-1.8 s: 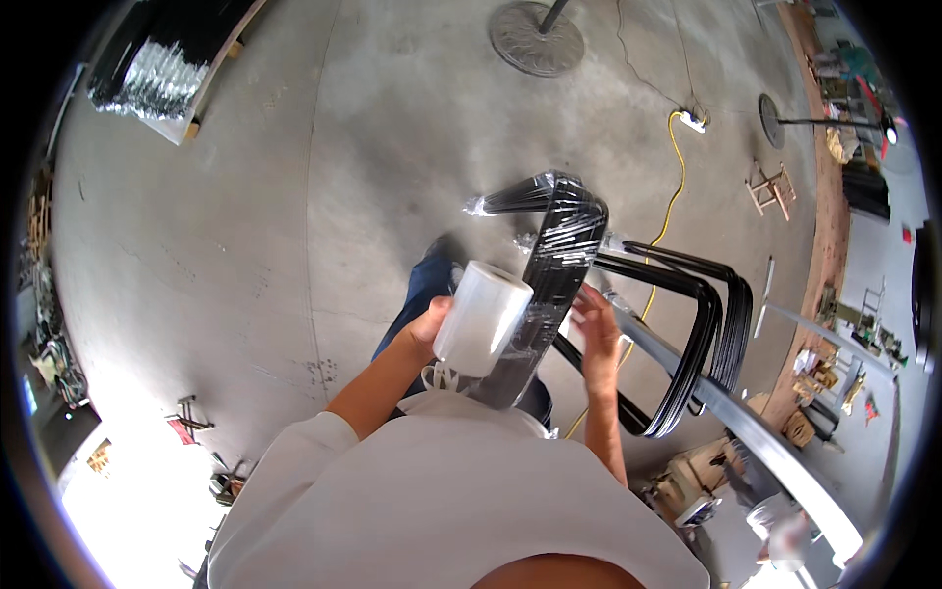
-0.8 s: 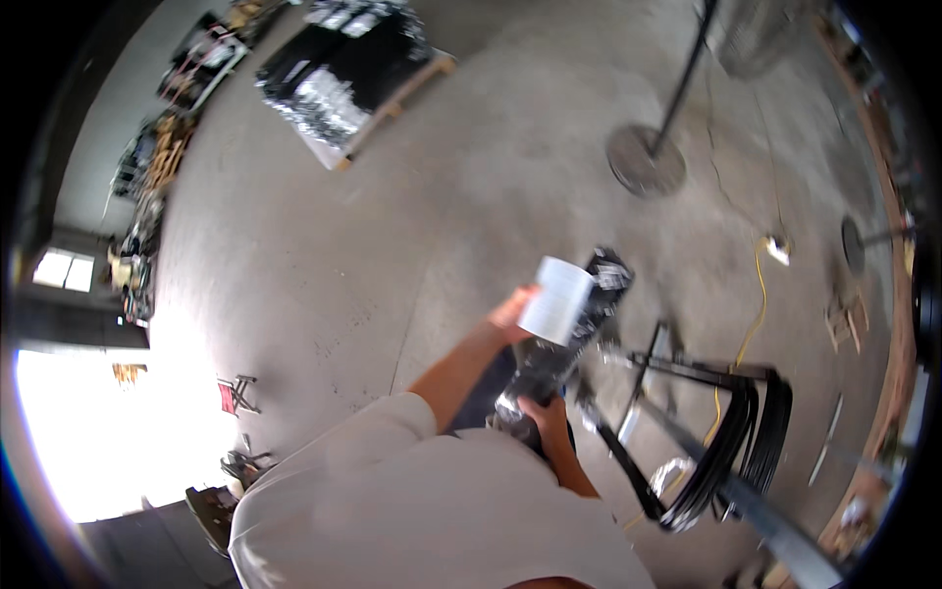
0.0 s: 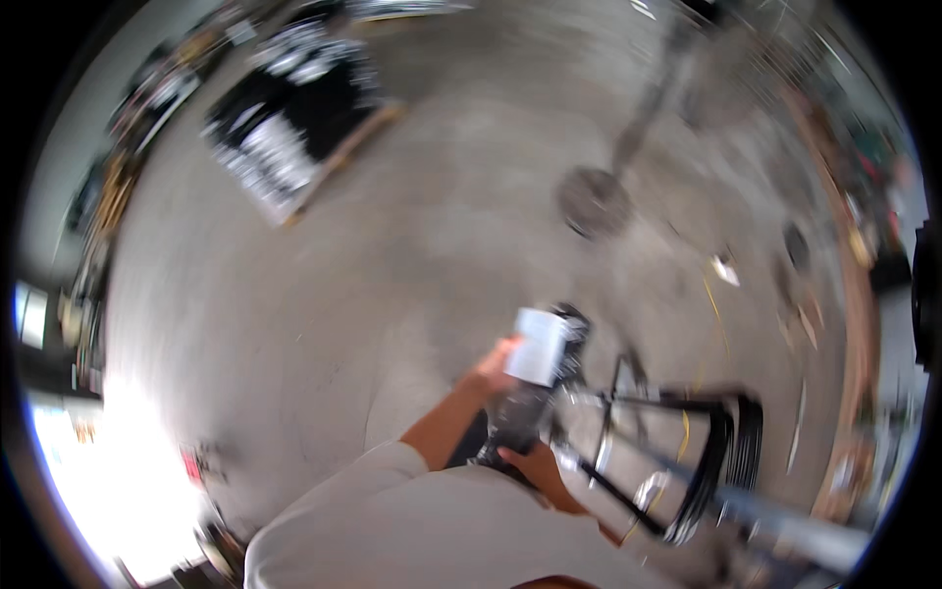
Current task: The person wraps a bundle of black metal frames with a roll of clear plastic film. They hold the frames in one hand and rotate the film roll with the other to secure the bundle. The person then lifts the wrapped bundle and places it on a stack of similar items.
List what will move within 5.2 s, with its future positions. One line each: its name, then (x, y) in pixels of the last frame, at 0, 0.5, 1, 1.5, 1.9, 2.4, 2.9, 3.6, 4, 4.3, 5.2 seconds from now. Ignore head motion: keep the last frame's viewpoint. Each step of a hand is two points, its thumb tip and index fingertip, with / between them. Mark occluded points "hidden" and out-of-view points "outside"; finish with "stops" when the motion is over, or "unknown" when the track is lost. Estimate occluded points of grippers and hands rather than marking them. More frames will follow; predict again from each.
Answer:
roll of clear plastic film: (536, 348) (538, 343) (554, 337) (551, 334) (546, 332) (595, 374) (674, 421) (706, 444) (677, 452) (685, 425) (639, 411)
film-wrapped bundle of black metal frames: (536, 389) (542, 387) (560, 404) (554, 408) (548, 404) (580, 454) (643, 491) (664, 501) (646, 516) (665, 500) (696, 469)
loose bundle of black metal frames: (704, 468) (704, 468) (704, 468) (677, 465) (609, 484) outside outside outside outside outside outside
left hand: (518, 340)/(540, 342) (521, 328)/(542, 325) (541, 323)/(556, 320) (537, 319)/(555, 313) (529, 316)/(548, 314) (587, 359)/(602, 357) (669, 406)/(679, 404) (706, 435)/(711, 427) (681, 453)/(681, 425) (687, 421)/(692, 409) (639, 408)/(644, 394)
right hand: (504, 454)/(516, 440) (537, 458)/(542, 449) (568, 430)/(572, 426) (682, 476)/(683, 475) (625, 499)/(611, 510) outside outside outside outside outside outside

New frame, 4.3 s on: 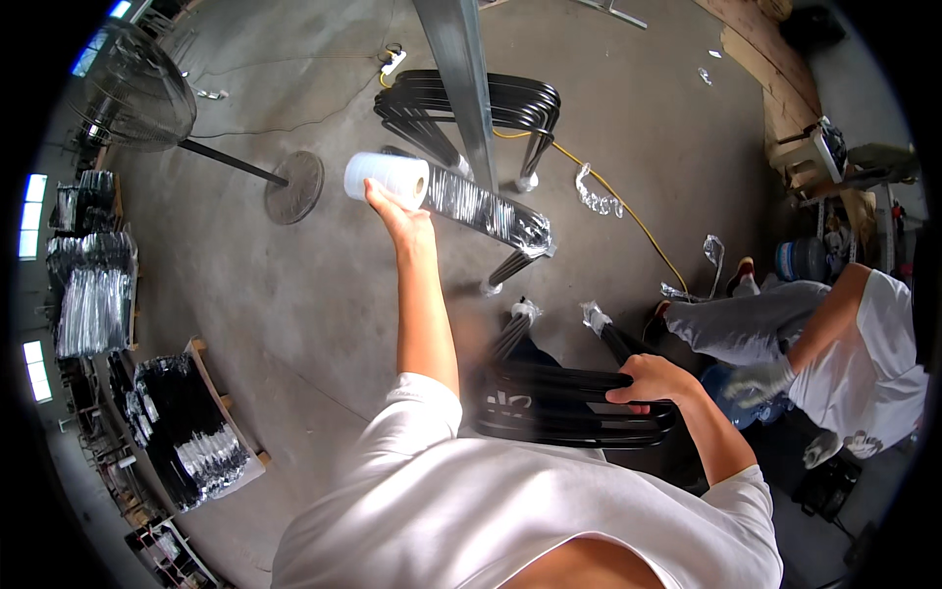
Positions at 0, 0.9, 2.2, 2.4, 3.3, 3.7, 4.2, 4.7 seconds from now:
roll of clear plastic film: (386, 180) (369, 223) (559, 478) (559, 484) (571, 486) (552, 495) (587, 463) (614, 460)
film-wrapped bundle of black metal frames: (474, 206) (474, 163) stops
loose bundle of black metal frames: (571, 403) (529, 381) (568, 447) (567, 467) (561, 473) (571, 518) stops
left hand: (362, 184)/(382, 167) (351, 229)/(363, 214) (540, 506)/(539, 460) (545, 512)/(540, 466) (562, 505)/(559, 475) (554, 508)/(536, 487) (599, 499)/(582, 498) outside
right hand: (611, 398)/(629, 397) (565, 374)/(587, 384) (563, 410)/(561, 415) (559, 423)/(560, 432) (581, 418)/(582, 419) (575, 466)/(566, 458) (583, 460)/(563, 450) (606, 450)/(585, 462)

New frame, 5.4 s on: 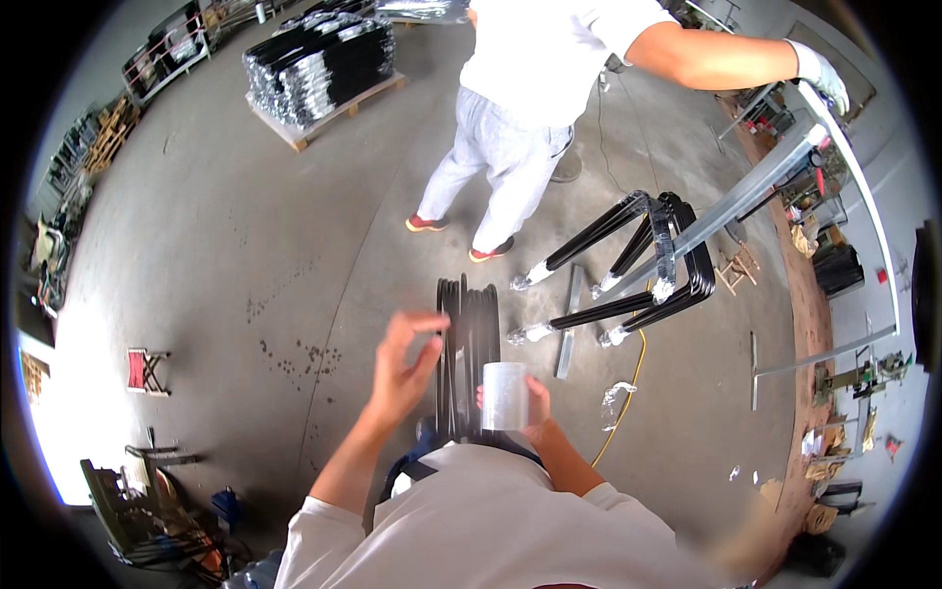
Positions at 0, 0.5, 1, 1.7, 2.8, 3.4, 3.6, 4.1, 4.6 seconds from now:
roll of clear plastic film: (505, 396) (499, 386) (483, 387) (478, 384) (477, 387) (472, 393) (472, 397) (489, 422) (508, 415)
left hand: (447, 350)/(449, 331) (475, 398)/(473, 381) (470, 390)/(457, 379) (458, 385)/(451, 377) (450, 374)/(447, 374) (456, 384)/(449, 373) (446, 381)/(443, 377) (431, 382)/(430, 384) (429, 398)/(440, 398)
right hand: (532, 374)/(491, 371) (531, 367)/(490, 360) (495, 377)/(490, 361) (487, 374)/(484, 360) (485, 375)/(483, 360) (491, 382)/(472, 366) (507, 393)/(478, 372) (516, 421)/(486, 398) (535, 411)/(500, 399)

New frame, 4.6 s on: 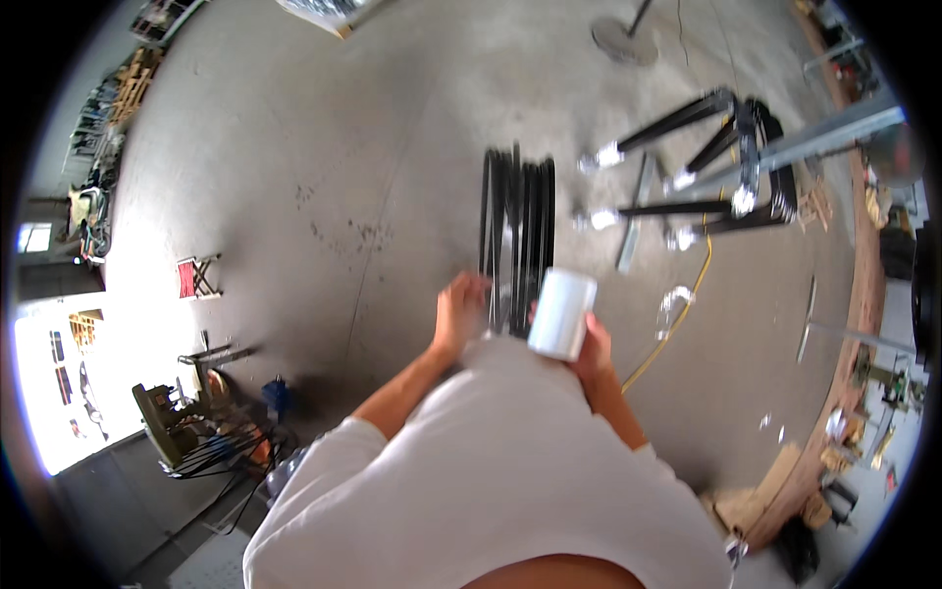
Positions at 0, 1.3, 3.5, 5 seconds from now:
roll of clear plastic film: (561, 314) (593, 322) hidden (509, 287)
loose bundle of black metal frames: (517, 236) (517, 253) (549, 255) (557, 242)
left hand: (475, 284)/(487, 285) (499, 306)/(506, 313) (522, 310)/(527, 281) (502, 288)/(518, 264)
right hand: (592, 316)/(556, 293) (585, 319)/(570, 310) (576, 270)/(571, 256) (559, 326)/(519, 323)

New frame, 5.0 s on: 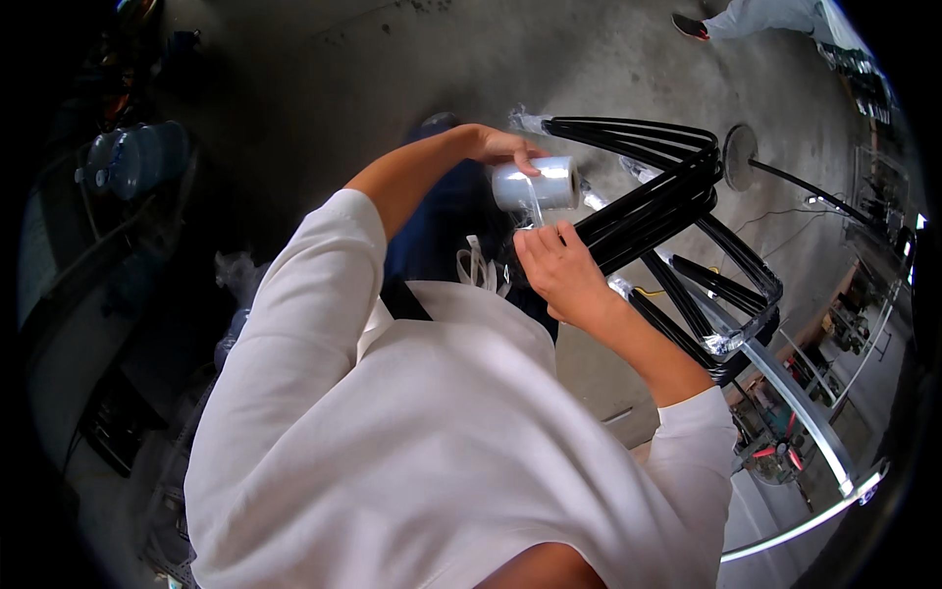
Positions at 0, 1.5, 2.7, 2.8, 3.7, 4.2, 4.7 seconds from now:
roll of clear plastic film: (533, 184) (469, 309) (535, 308) (540, 306) (507, 245) (483, 203) (497, 172)
loose bundle of black metal frames: (633, 214) (599, 177) (595, 210) (595, 210) (612, 218) (616, 204) (616, 204)
left hand: (538, 180)/(556, 174) (427, 328)/(496, 286) (456, 335)/(507, 299) (493, 239)/(508, 235) (638, 227)/(638, 249) (498, 204)/(534, 172) (491, 233)/(499, 151)
right hand: (554, 278)/(527, 233) (519, 243)/(512, 242) (515, 313)/(547, 300) (525, 305)/(559, 292) (563, 231)/(573, 201) (535, 197)/(489, 163) (549, 226)/(542, 212)

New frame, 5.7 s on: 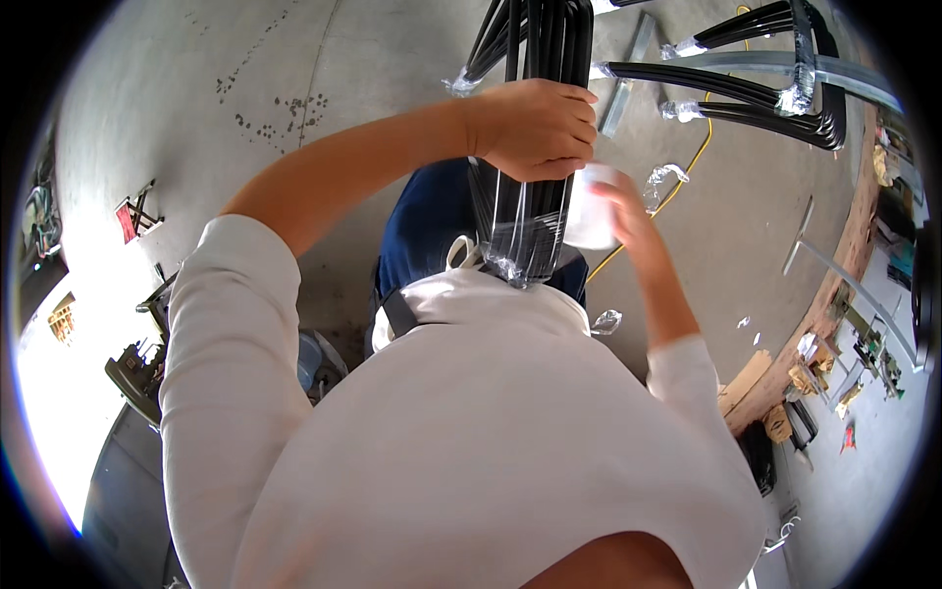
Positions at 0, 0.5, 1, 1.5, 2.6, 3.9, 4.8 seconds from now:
roll of clear plastic film: (590, 206) (442, 159) (510, 157) (593, 178) (407, 124) (467, 130) (439, 122)
loose bundle of black metal frames: (533, 133) (510, 108) (510, 108) (539, 100) (500, 98) (527, 95) (519, 73)
left hand: (575, 162)/(568, 154) (462, 165)/(448, 132) (502, 177)/(470, 153) (577, 107)/(571, 103) (431, 135)/(406, 114) (561, 62)/(564, 69) (416, 136)/(382, 114)
right hand: (589, 188)/(576, 164) (473, 164)/(452, 158) (497, 174)/(513, 132) (595, 177)/(595, 122) (525, 109)/(515, 103) (511, 111)/(507, 88) (417, 86)/(406, 68)

